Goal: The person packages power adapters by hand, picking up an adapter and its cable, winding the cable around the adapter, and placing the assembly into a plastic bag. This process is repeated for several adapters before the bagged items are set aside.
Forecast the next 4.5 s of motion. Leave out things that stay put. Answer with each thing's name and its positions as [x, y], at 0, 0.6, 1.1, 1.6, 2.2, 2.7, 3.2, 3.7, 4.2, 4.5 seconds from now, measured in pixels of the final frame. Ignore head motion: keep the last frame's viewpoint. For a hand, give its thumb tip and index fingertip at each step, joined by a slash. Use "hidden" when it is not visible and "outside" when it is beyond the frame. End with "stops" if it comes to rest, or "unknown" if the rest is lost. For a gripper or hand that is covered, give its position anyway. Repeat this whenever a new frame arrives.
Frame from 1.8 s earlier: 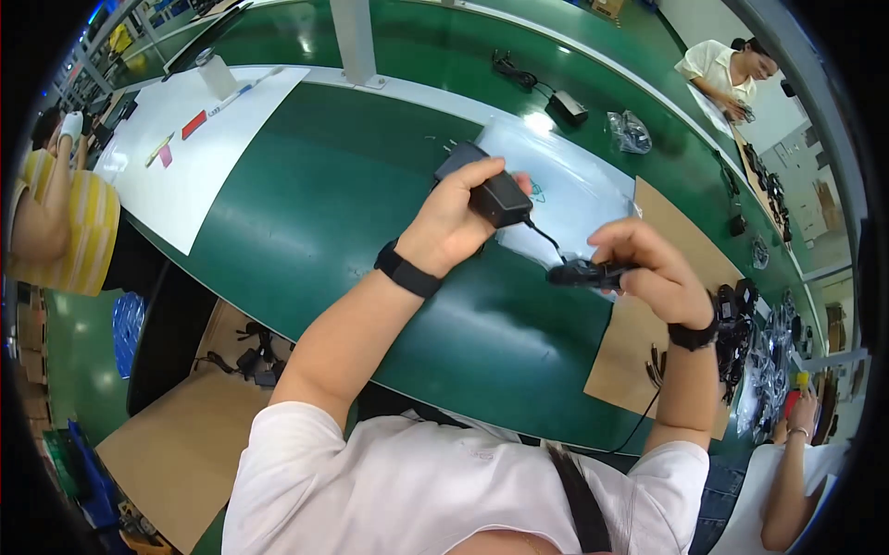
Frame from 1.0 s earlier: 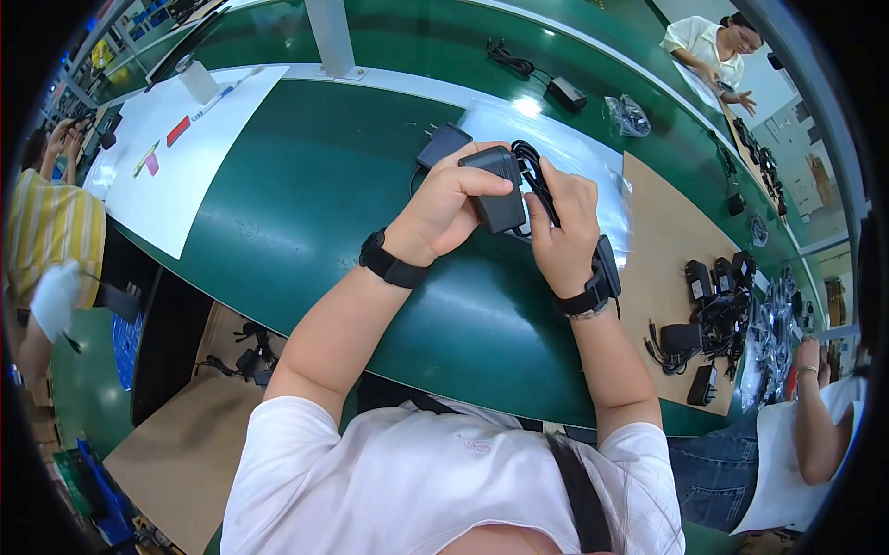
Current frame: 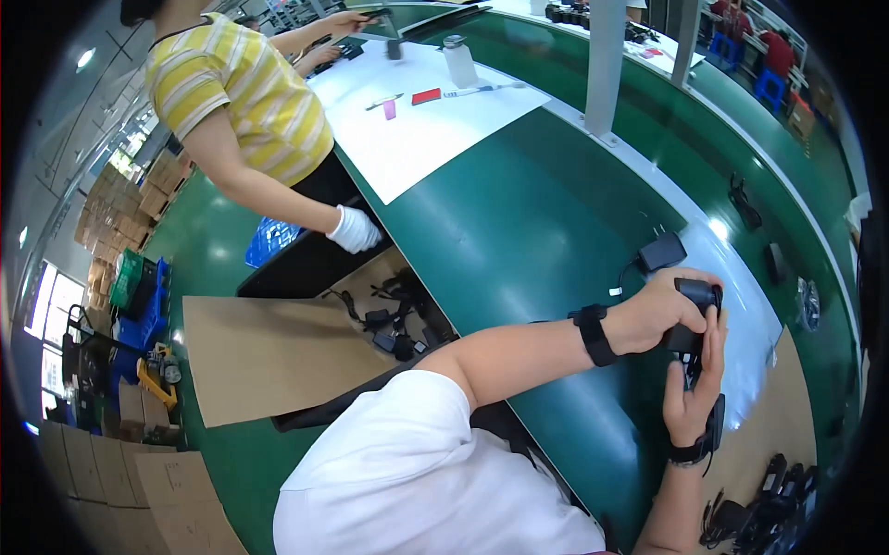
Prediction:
black power adapter with cable: [692, 312] [699, 340] [694, 326] [839, 355] [831, 357] [744, 356] [721, 337] [735, 335] [751, 333] [700, 369]
clear plastic bag: hidden hidden hidden [716, 332] [699, 327] [705, 351] [724, 333] [700, 319] [763, 315] [725, 316]
left hand: [700, 322]/[720, 279] [693, 364]/[725, 326] [703, 335]/[713, 299] [716, 350]/[717, 319] [709, 325]/[695, 324] [702, 338]/[682, 337] [712, 368]/[704, 362] [716, 363]/[712, 356] [718, 373]/[716, 366] [722, 363]/[721, 355]
right hand: [683, 358]/[705, 320] [726, 328]/[715, 310] [679, 348]/[718, 314] [843, 379]/[840, 359] [838, 378]/[835, 359] [748, 365]/[765, 350] [724, 352]/[736, 340] [694, 364]/[707, 343] [752, 352]/[756, 335] [699, 362]/[721, 342]

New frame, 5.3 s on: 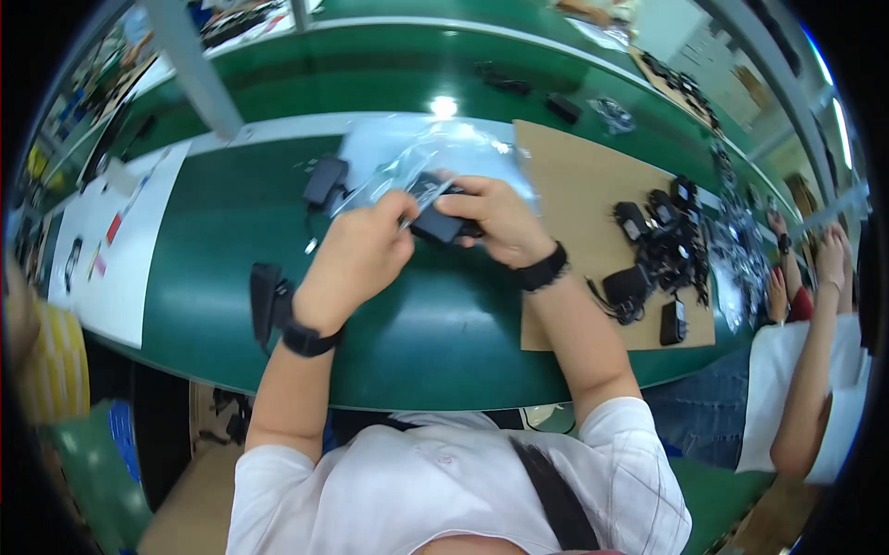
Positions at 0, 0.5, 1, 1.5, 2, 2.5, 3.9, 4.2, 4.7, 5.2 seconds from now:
black power adapter with cable: [442, 211] [434, 194] [454, 172] [428, 217] [430, 186] [423, 171] [378, 181] [378, 179] [332, 175] [332, 170]
clear plastic bag: [403, 173] [410, 176] [406, 189] [389, 168] [400, 173] [422, 154] [401, 194] [398, 191] [366, 170] [378, 149]
left hand: [402, 229]/[407, 210] [389, 195]/[385, 185] [378, 201]/[375, 184] [404, 197]/[408, 192] [369, 177]/[371, 179] [421, 215]/[425, 200] [365, 182]/[387, 177] [391, 183]/[399, 172] [359, 181]/[357, 158] [361, 181]/[356, 152]
right hand: [443, 199]/[429, 182] [444, 195]/[457, 153] [462, 176]/[475, 141] [416, 223]/[416, 182] [439, 199]/[456, 152] [443, 172]/[432, 157] [389, 192]/[406, 151] [398, 190]/[398, 149] [446, 145]/[453, 113] [483, 126]/[483, 100]

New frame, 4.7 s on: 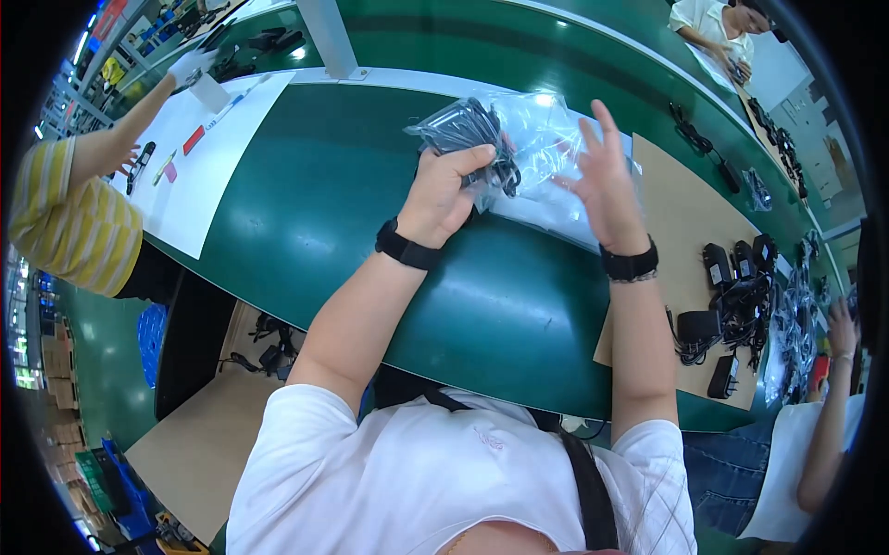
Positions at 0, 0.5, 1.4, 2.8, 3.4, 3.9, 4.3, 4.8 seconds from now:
black power adapter with cable: [461, 136] [464, 132] [517, 179] [596, 80] [597, 72] [669, 111] stops
clear plastic bag: [497, 142] [517, 124] [523, 158] [594, 78] [597, 72] [669, 111] stops
black power adapter with cable: [445, 138] [445, 138] [445, 138] [445, 127] [442, 132] [504, 134] stops
black power adapter with cable: [697, 327] [697, 327] [697, 327] [697, 327] [697, 327] [697, 327] [697, 327] [851, 283]
left hand: [493, 151]/[495, 127] [499, 151]/[497, 121] [504, 139]/[506, 152] [470, 132]/[442, 113] [450, 145]/[423, 121] [491, 144]/[501, 111] [484, 147]/[484, 117] [540, 156]/[540, 119]
right hand: [588, 141]/[591, 110] [627, 134]/[624, 107] [537, 160]/[514, 155] [604, 66]/[595, 64] [594, 58]/[601, 33] [777, 218]/[790, 192] [711, 332]/[733, 303] [835, 268]/[844, 254]

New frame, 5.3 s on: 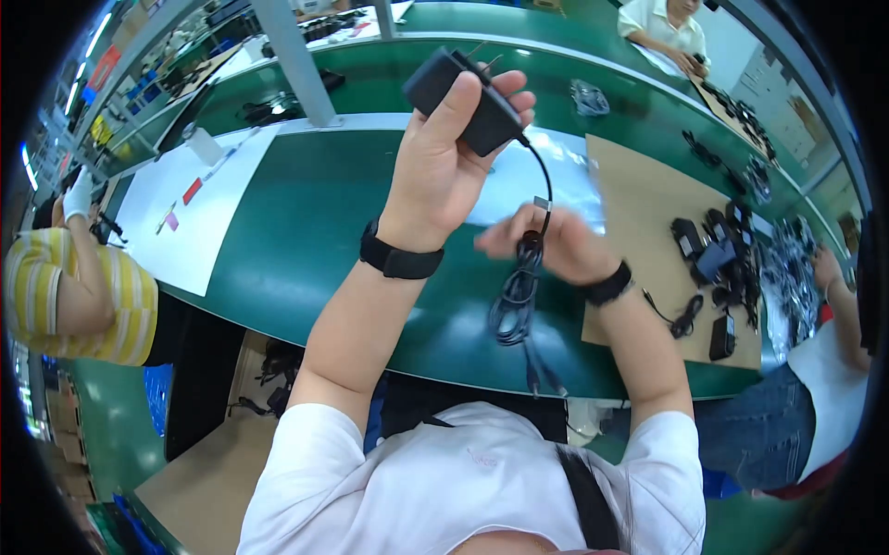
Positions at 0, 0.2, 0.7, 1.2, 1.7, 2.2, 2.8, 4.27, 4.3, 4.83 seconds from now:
black power adapter with cable: [463, 104] [415, 132] [497, 212] [441, 198] [469, 219] [472, 209] [413, 185] [447, 197] [439, 191] [468, 209]
left hand: [469, 78]/[488, 75] [429, 115]/[441, 114] [518, 218]/[506, 208] [484, 210]/[457, 183] [503, 239]/[475, 207] [501, 219]/[476, 200] [438, 176]/[434, 169] [493, 208]/[459, 183] [486, 203]/[453, 180] [502, 217]/[477, 197]
right hand: [583, 209]/[515, 227] [533, 207]/[522, 178] [544, 183]/[509, 170] [519, 208]/[519, 177] [504, 212]/[490, 219] [502, 227]/[493, 203] [544, 191]/[531, 197] [506, 211]/[486, 212] [512, 208]/[493, 209] [507, 215]/[495, 218]

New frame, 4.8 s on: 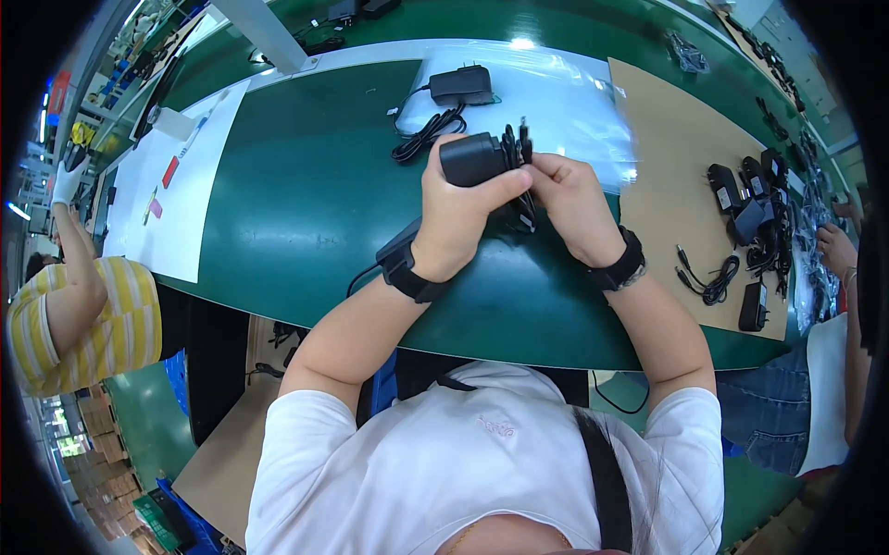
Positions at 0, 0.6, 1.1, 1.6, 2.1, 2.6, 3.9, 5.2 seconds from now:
black power adapter with cable: [476, 158] [516, 146] [684, 117] [684, 132] [667, 136] [622, 84] [566, 63] [445, 103]
clear plastic bag: hidden hidden [560, 124] [553, 115] [543, 115] [554, 134] [571, 72] [492, 92]
left hand: [522, 171]/[488, 144] [554, 157]/[529, 116] [552, 131]/[540, 127] [553, 102]/[535, 113] [535, 115]/[516, 103] [586, 155]/[560, 128] [617, 161]/[605, 124] [482, 112]/[477, 88]
right hand: [527, 165]/[512, 167] [526, 180]/[539, 133] [673, 128]/[666, 135] [676, 148]/[670, 149] [674, 151]/[653, 150] [633, 99]/[610, 94] [576, 83]/[568, 66] [566, 102]/[596, 50]

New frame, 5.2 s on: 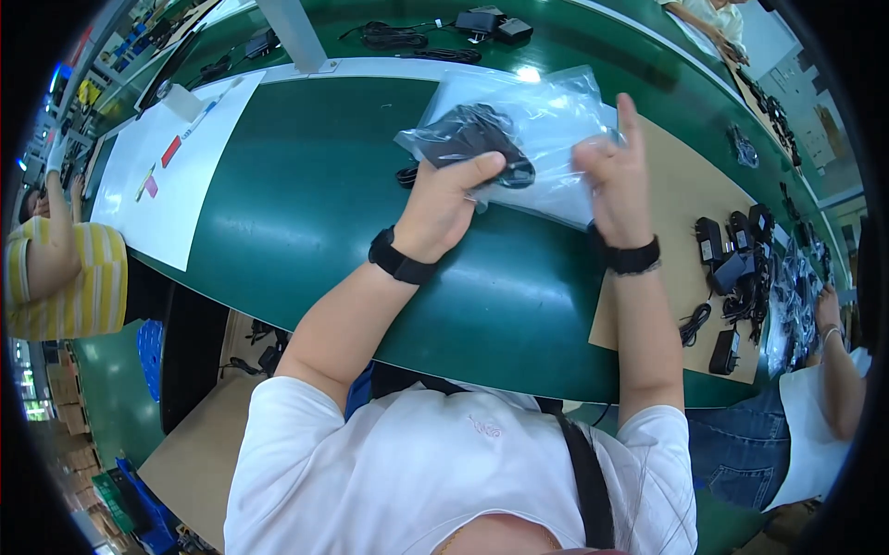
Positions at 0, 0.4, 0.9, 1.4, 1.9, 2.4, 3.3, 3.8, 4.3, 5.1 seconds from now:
black power adapter with cable: [469, 143] [480, 147] [517, 184] [522, 196] [521, 206] [645, 82] [660, 88] [680, 98] stops
clear plastic bag: [511, 136] [540, 134] [538, 163] [525, 186] [522, 199] [645, 81] [659, 88] [680, 98] stops
black power adapter with cable: [514, 29] [514, 29] [514, 29] [514, 29] [514, 29] [514, 29] [556, 15] [438, 89] [498, 150] [497, 169]
left hand: [498, 153]/[496, 127] [501, 156]/[501, 122] [519, 168]/[515, 163] [500, 154]/[490, 177] [482, 138]/[466, 146] [414, 135]/[406, 131] [480, 125]/[489, 116] [386, 67]/[444, 60] [520, 163]/[504, 138] [526, 199]/[504, 162]
right hand: [577, 153]/[611, 104] [566, 160]/[537, 128] [547, 173]/[535, 164] [550, 167]/[529, 168] [544, 153]/[519, 151] [631, 84]/[640, 76] [638, 34]/[598, 17] [502, 175]/[518, 135] [530, 175]/[523, 110] [514, 212]/[522, 116]

